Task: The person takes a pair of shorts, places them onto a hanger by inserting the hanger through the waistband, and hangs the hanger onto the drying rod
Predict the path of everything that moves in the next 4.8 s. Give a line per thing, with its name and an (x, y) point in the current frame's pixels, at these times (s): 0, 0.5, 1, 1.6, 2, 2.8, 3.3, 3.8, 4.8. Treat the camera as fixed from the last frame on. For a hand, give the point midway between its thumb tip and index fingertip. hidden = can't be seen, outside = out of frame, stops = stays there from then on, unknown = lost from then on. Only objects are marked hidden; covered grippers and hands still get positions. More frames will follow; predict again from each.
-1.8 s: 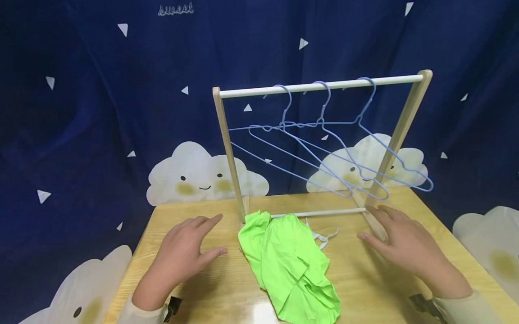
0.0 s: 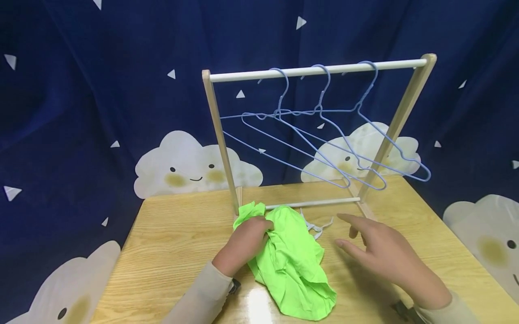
neon green shorts: (288, 261) (289, 257) (285, 261) (288, 267) (286, 268) (278, 271) (271, 277) (274, 275) (256, 267)
left hand: (271, 234) (266, 231) (261, 260) (264, 297) (259, 286) (270, 225) (277, 232) unknown
right hand: (338, 228) (329, 224) (312, 215) (287, 231) (290, 231) (286, 246) (277, 256) (279, 237) (302, 255)

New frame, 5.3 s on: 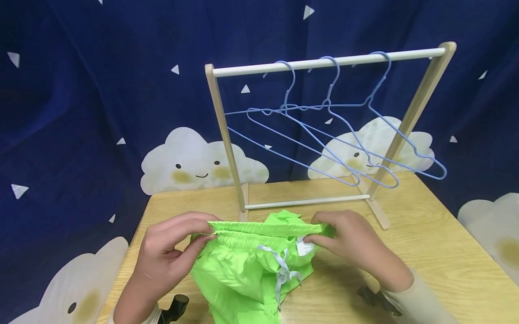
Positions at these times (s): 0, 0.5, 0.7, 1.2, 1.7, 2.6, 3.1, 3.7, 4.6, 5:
neon green shorts: (251, 267) (253, 263) (253, 262) (265, 260) (276, 256) (272, 267) (270, 272) stops
blue wire hanger: (288, 136) (288, 136) (288, 136) (288, 136) (288, 136) (288, 136) (288, 136) (288, 136) (288, 136) (302, 115)
left hand: (219, 237) (208, 227) (201, 224) (199, 226) (203, 223) (212, 227) (226, 230) (230, 235) stops
right hand: (310, 238) (331, 221) (338, 219) (344, 203) (353, 201) (331, 229) (322, 218) (328, 137) (315, 154) (330, 143)

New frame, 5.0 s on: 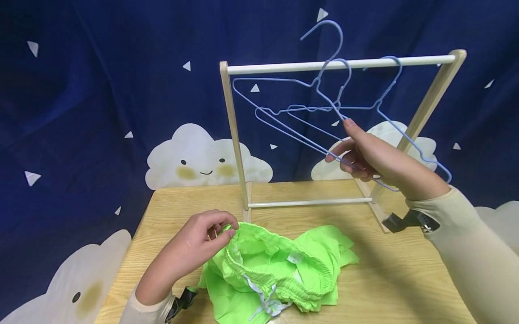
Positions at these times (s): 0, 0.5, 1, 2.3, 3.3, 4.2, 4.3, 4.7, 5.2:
neon green shorts: (275, 273) (274, 271) (274, 270) (270, 268) (266, 271) (264, 271) (264, 271) (260, 272) (252, 273)
blue wire hanger: (312, 115) (334, 144) (336, 200) (326, 251) (307, 249) (288, 245) (286, 245) (279, 246) (272, 250)
left hand: (238, 232) (237, 230) (236, 229) (228, 223) (245, 226) (248, 228) (249, 229) (252, 230) (260, 233)
right hand: (339, 145) (360, 180) (367, 225) (370, 267) (354, 260) (333, 254) (332, 254) (326, 255) (317, 258)

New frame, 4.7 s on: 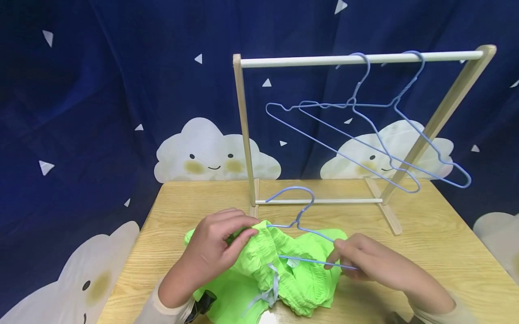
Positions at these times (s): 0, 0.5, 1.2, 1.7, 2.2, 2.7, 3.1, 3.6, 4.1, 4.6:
neon green shorts: (269, 272) (261, 272) (260, 272) (259, 273) (259, 274) (254, 268) (250, 260) (258, 253) (263, 252) (270, 252)
blue wire hanger: (288, 246) (281, 249) (272, 249) (267, 247) (270, 247) (257, 241) (242, 232) (230, 227) (231, 227) (241, 231)
left hand: (262, 228) (269, 232) (266, 236) (260, 235) (264, 233) (249, 224) (231, 213) (220, 209) (219, 211) (233, 216)
right hand: (336, 257) (326, 259) (335, 241) (310, 254) (281, 269) (283, 269) (310, 262) (341, 237) (358, 220) (364, 211)

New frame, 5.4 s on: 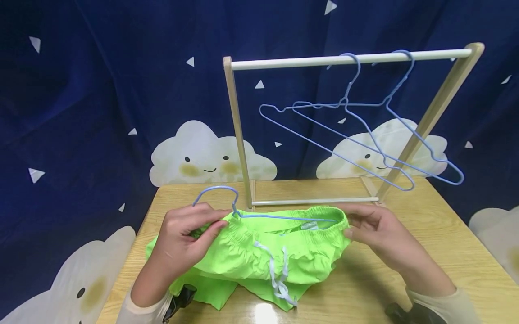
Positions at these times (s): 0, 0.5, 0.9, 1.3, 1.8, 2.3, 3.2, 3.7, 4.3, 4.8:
neon green shorts: (261, 257) (260, 261) (261, 258) (265, 250) (275, 253) (277, 252) (288, 248) (284, 248) (278, 246) (280, 244)
blue wire hanger: (238, 236) (248, 241) (251, 238) (262, 226) (272, 232) (280, 228) (304, 212) (296, 210) (276, 202) (276, 201)
left hand: (232, 220) (241, 226) (244, 221) (256, 209) (267, 215) (260, 214) (237, 209) (226, 207) (201, 200) (199, 201)
right hand: (340, 219) (330, 231) (320, 227) (308, 217) (303, 219) (314, 214) (340, 198) (336, 201) (351, 198) (365, 197)

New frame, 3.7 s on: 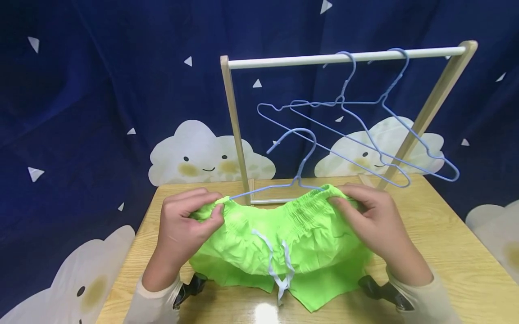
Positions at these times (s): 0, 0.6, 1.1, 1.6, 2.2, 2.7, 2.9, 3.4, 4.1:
neon green shorts: (281, 245) (276, 242) (277, 240) (290, 240) (321, 223) (338, 205) (342, 209) (351, 217) (315, 228)
blue wire hanger: (293, 207) (273, 199) (273, 198) (284, 189) (323, 167) (337, 148) (335, 148) (337, 147) (299, 173)
left hand: (224, 205) (199, 198) (197, 198) (211, 194) (210, 182) (202, 212) (201, 233) (251, 271) (252, 269)
right hand: (333, 199) (348, 195) (361, 194) (377, 187) (423, 179) (434, 176) (436, 173) (439, 168) (372, 188)

